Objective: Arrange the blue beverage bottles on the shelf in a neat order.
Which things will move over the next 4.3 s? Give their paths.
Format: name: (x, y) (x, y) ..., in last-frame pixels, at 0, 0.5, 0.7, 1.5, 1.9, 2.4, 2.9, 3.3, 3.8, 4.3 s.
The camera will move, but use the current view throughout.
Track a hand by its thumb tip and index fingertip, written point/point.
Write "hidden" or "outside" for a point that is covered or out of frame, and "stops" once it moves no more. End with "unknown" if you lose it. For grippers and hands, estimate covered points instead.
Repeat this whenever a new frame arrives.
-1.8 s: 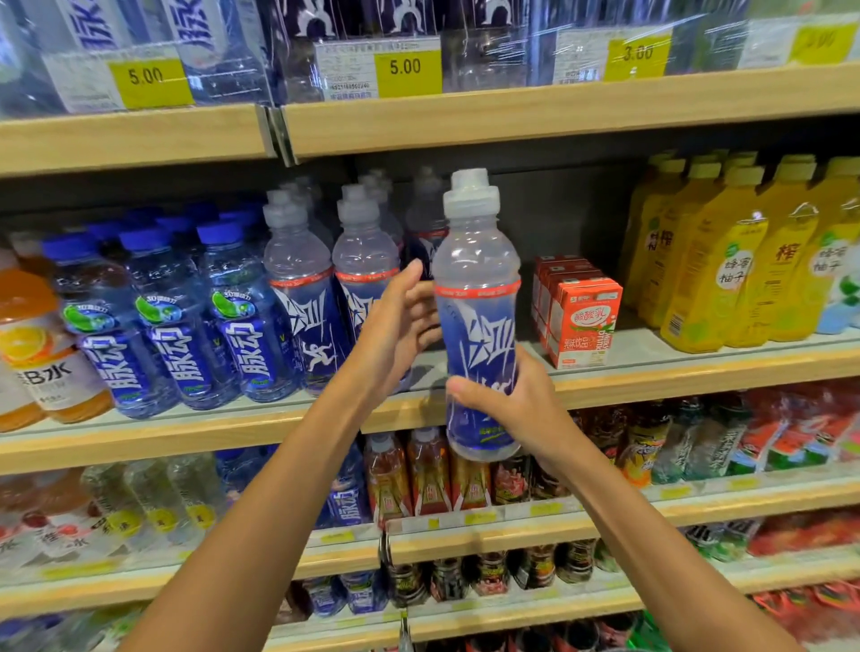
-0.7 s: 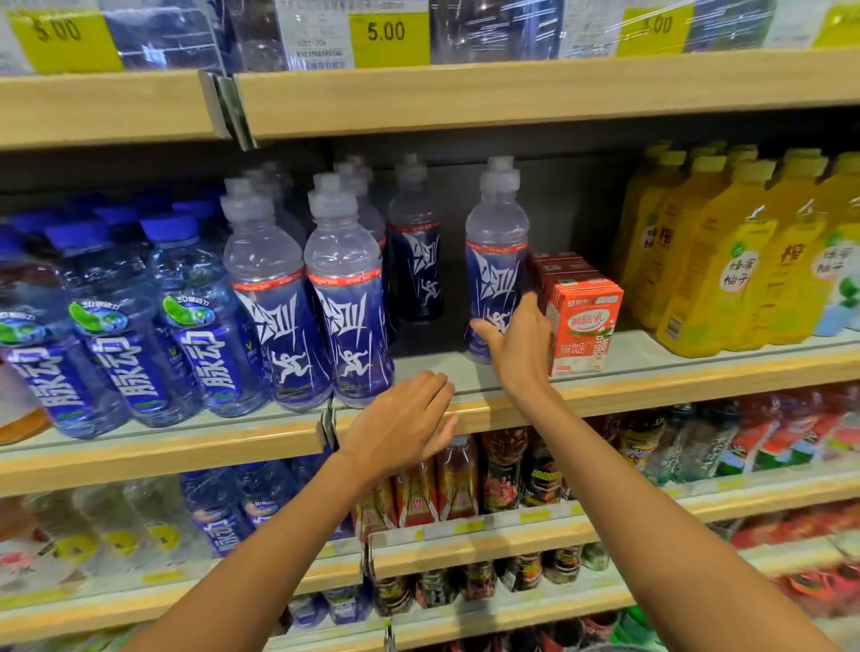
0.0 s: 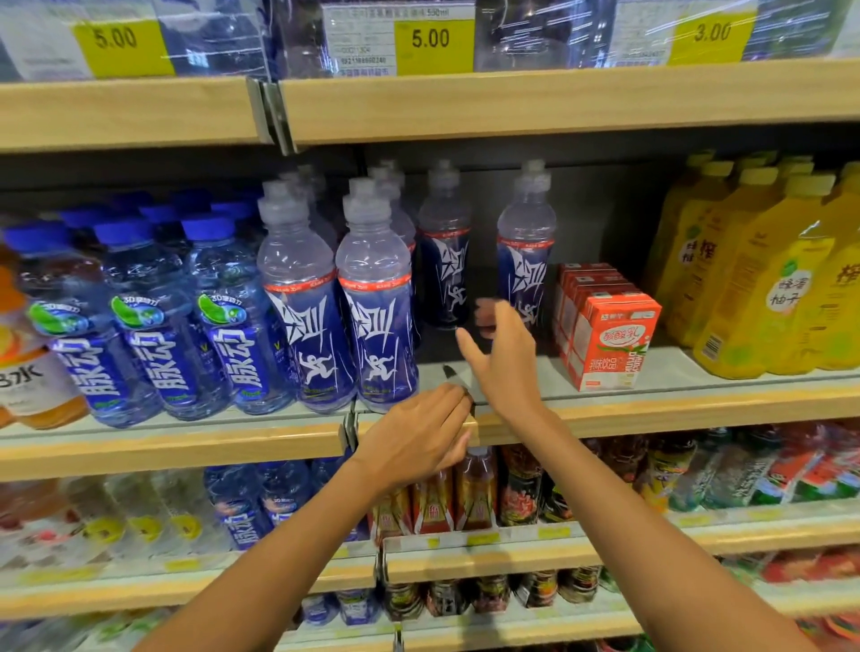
blue-label sports drink bottle with white cap: (445, 247) (446, 246) (449, 247) (503, 345) (476, 391) (452, 402) (469, 367) (450, 365) (471, 385) (474, 356)
left hand: (470, 426)/(464, 398) (468, 428)/(464, 397) (465, 426)/(462, 394) (425, 298)/(444, 298) (500, 294)/(484, 288) (438, 273)/(488, 272) (480, 263)/(456, 273) (468, 267)/(450, 266) (476, 271)/(484, 270) (508, 260)/(459, 257)
right hand: (462, 330)/(478, 317) (423, 286)/(450, 282) (425, 291)/(451, 281) (463, 393)/(493, 350) (427, 446)/(464, 386) (453, 478)/(402, 445) (436, 444)/(471, 397) (472, 446)/(458, 395) (465, 500)/(433, 443) (429, 453)/(466, 401)

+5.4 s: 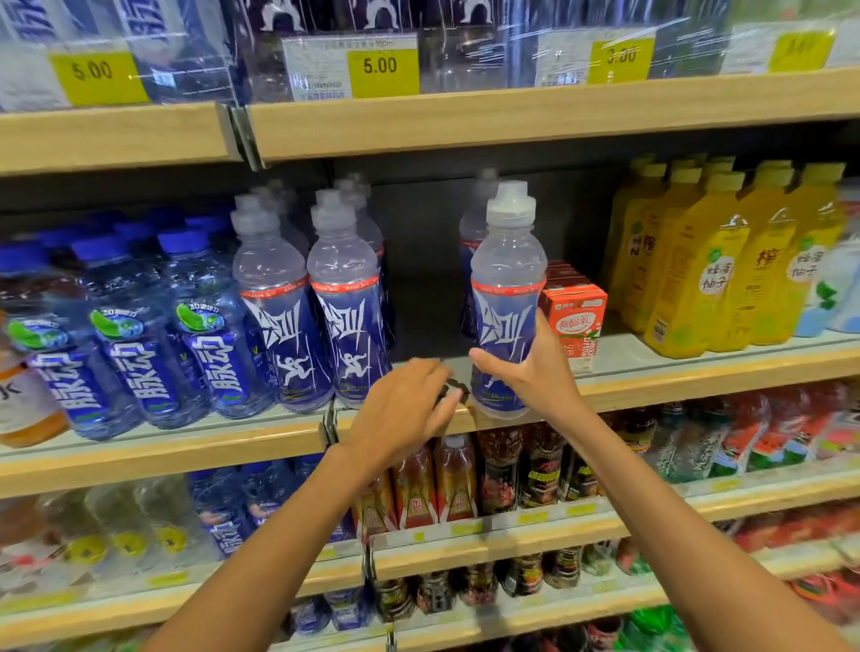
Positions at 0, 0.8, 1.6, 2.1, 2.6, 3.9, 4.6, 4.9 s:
blue-label sports drink bottle with white cap: (505, 307) (497, 279) (487, 265) stops
blue-label sports drink bottle with white cap: (348, 301) (348, 301) (348, 301) (321, 300) (375, 315) (323, 489) (412, 378) (401, 385)
left hand: (457, 386)/(447, 376) (454, 413)/(444, 392) (399, 427)/(398, 410) (342, 431)/(345, 403) (336, 436)/(337, 405) (381, 306)/(429, 296) (449, 284)/(407, 273) (428, 280)/(415, 278)
right hand: (468, 350)/(497, 312) (480, 340)/(523, 301) (465, 360)/(478, 331) (325, 361)/(365, 326) (381, 360)/(412, 327) (392, 492)/(348, 474) (393, 437)/(435, 388) (424, 440)/(414, 405)

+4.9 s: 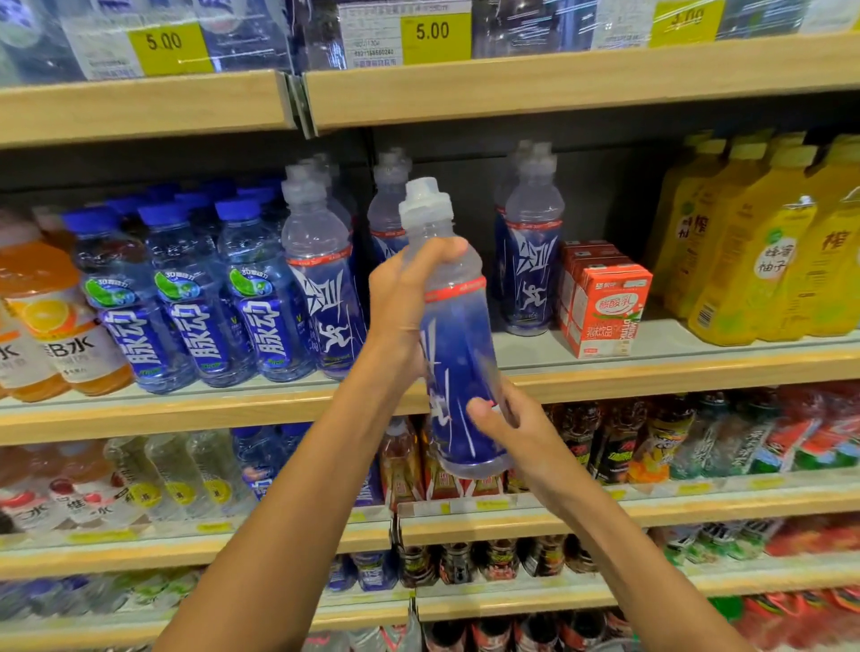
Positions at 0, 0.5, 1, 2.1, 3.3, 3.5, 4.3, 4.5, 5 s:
blue-label sports drink bottle with white cap: (451, 333) (447, 348) (464, 316) (482, 345) (549, 271) (549, 264) stops
blue-label sports drink bottle with white cap: (388, 229) (388, 229) (388, 229) (388, 229) (388, 229) (388, 229) (388, 229) (388, 229) (373, 242)
left hand: (470, 250)/(457, 248) (432, 238)/(487, 235) (462, 230)/(454, 249) (482, 265)/(517, 266) (464, 392)/(456, 369) (464, 392)/(456, 371) (422, 390)/(416, 372) (413, 388)/(407, 370) (417, 392)/(404, 371)
right hand: (461, 404)/(449, 375) (452, 428)/(416, 408) (441, 398)/(467, 354) (444, 417)/(460, 385) (521, 347)/(567, 319) (525, 337)/(567, 306) (475, 329)/(483, 304) (407, 305)/(429, 306) (384, 301)/(408, 278)

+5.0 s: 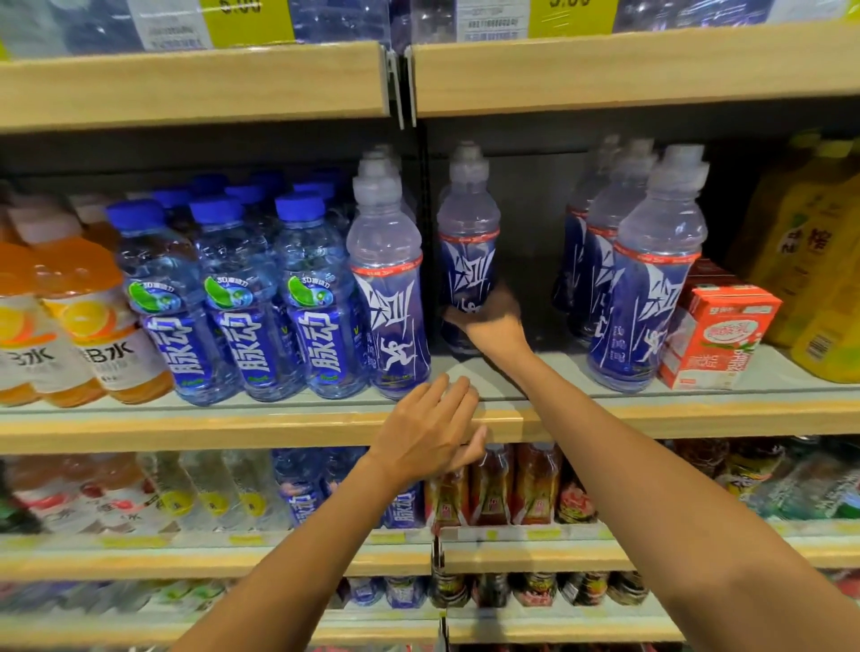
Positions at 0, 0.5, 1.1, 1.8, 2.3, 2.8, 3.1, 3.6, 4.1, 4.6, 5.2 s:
blue-label sports drink bottle with white cap: (468, 255) (537, 291) (482, 377) (517, 376) (511, 355) (516, 384) (518, 416) (529, 388) (514, 380) (534, 345) (546, 281)
left hand: (484, 419)/(466, 392) (457, 355)/(458, 352) (497, 277)/(478, 277) (493, 256)/(515, 278) (527, 255)/(491, 260) (535, 267)/(539, 258) (533, 301)/(562, 283) (563, 280)/(526, 272) (549, 272)/(532, 261) (491, 259)/(517, 272) (476, 425)/(469, 387)
right hand: (442, 311)/(467, 286) (504, 356)/(523, 325) (465, 450)/(470, 387) (521, 472)/(463, 432) (479, 441)/(521, 406) (549, 506)/(470, 432) (484, 502)/(463, 442) (472, 451)/(518, 408) (511, 461)/(496, 400) (489, 415)/(517, 368) (502, 332)/(536, 305)

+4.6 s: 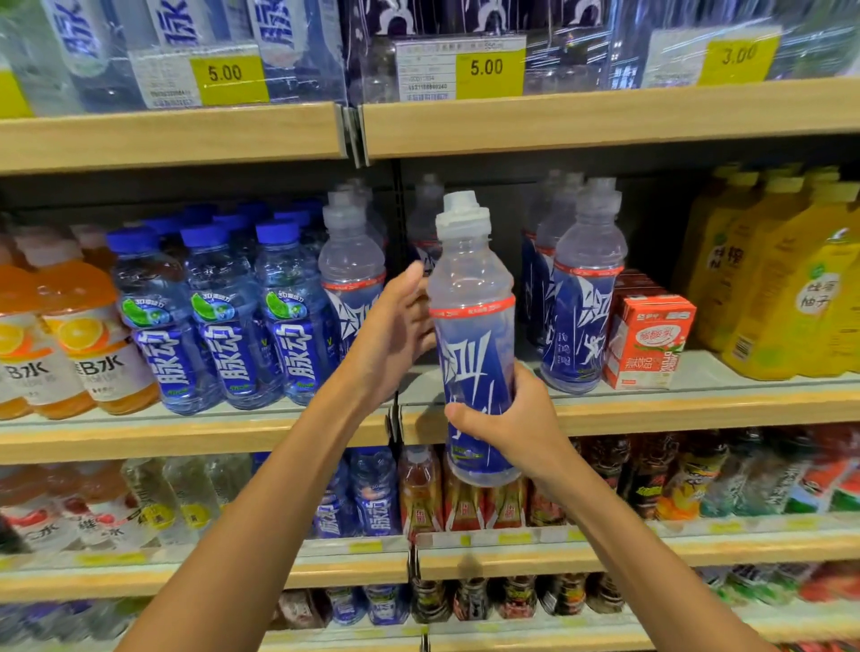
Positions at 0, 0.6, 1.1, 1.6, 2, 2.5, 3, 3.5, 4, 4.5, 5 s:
blue-label sports drink bottle with white cap: (474, 344) (492, 288) (488, 284) (494, 263) stops
blue-label sports drink bottle with white cap: (425, 242) (425, 242) (425, 242) (425, 242) (425, 242) (427, 250) (433, 265) (467, 363) (459, 361) (494, 352) (463, 358)
left hand: (437, 273)/(462, 284) (440, 425)/(435, 392) (440, 425)/(435, 389) (440, 427)/(437, 390) (440, 425)/(435, 388) (438, 429)/(435, 390) (441, 427)/(436, 398) (437, 266)/(460, 280) (448, 251)/(486, 252) (447, 249)/(460, 272) (474, 267)/(434, 263)
right hand: (441, 408)/(466, 367) (463, 341)/(492, 315) (472, 351)/(516, 329) (497, 337)/(513, 316) (423, 323)/(446, 300) (410, 294)/(422, 285) (418, 311)/(451, 309) (436, 419)/(464, 379) (494, 411)/(412, 419) (480, 452)/(451, 408) (422, 452)/(472, 389)

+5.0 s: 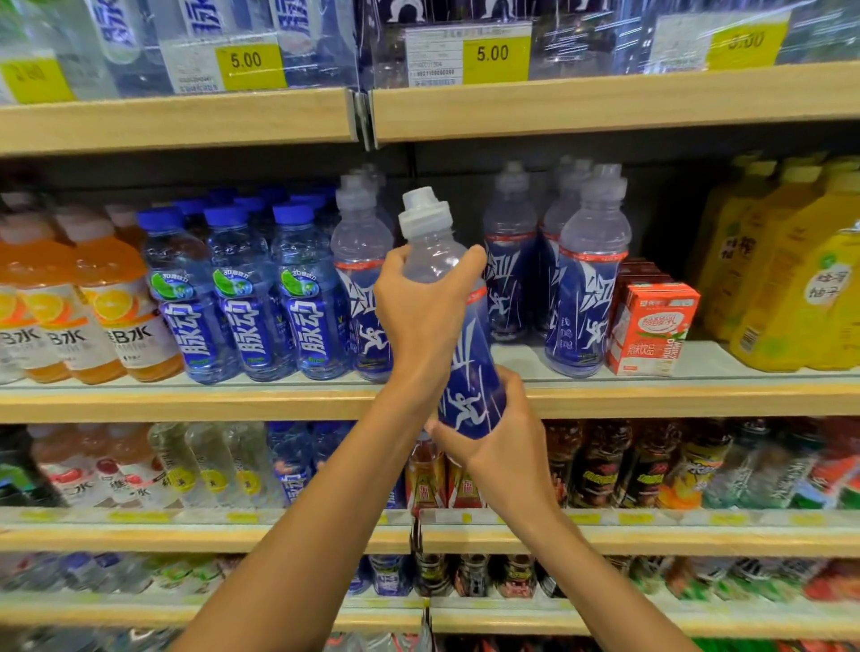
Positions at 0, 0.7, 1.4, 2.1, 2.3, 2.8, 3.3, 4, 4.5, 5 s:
blue-label sports drink bottle with white cap: (454, 327) (449, 339) (456, 317) (482, 329) (514, 299) (519, 285) (521, 278) stops
blue-label sports drink bottle with white cap: (363, 280) (363, 280) (363, 280) (363, 280) (363, 280) (363, 280) (363, 280) (363, 280) (355, 275) (386, 283)
left hand: (475, 248)/(439, 244) (445, 241)/(483, 232) (478, 236)/(460, 232) (448, 262)/(478, 274) (453, 359)/(449, 347) (461, 401)/(454, 374) (463, 399)/(457, 374) (363, 392)/(363, 374) (352, 405)/(365, 384) (362, 386)/(363, 374)
right hand: (422, 422)/(471, 366) (447, 433)/(418, 401) (432, 401)/(464, 354) (445, 396)/(473, 348) (472, 360)/(503, 320) (487, 352)/(537, 315) (513, 350)/(543, 322) (406, 342)/(426, 315) (347, 328)/(382, 305) (383, 330)/(415, 307)

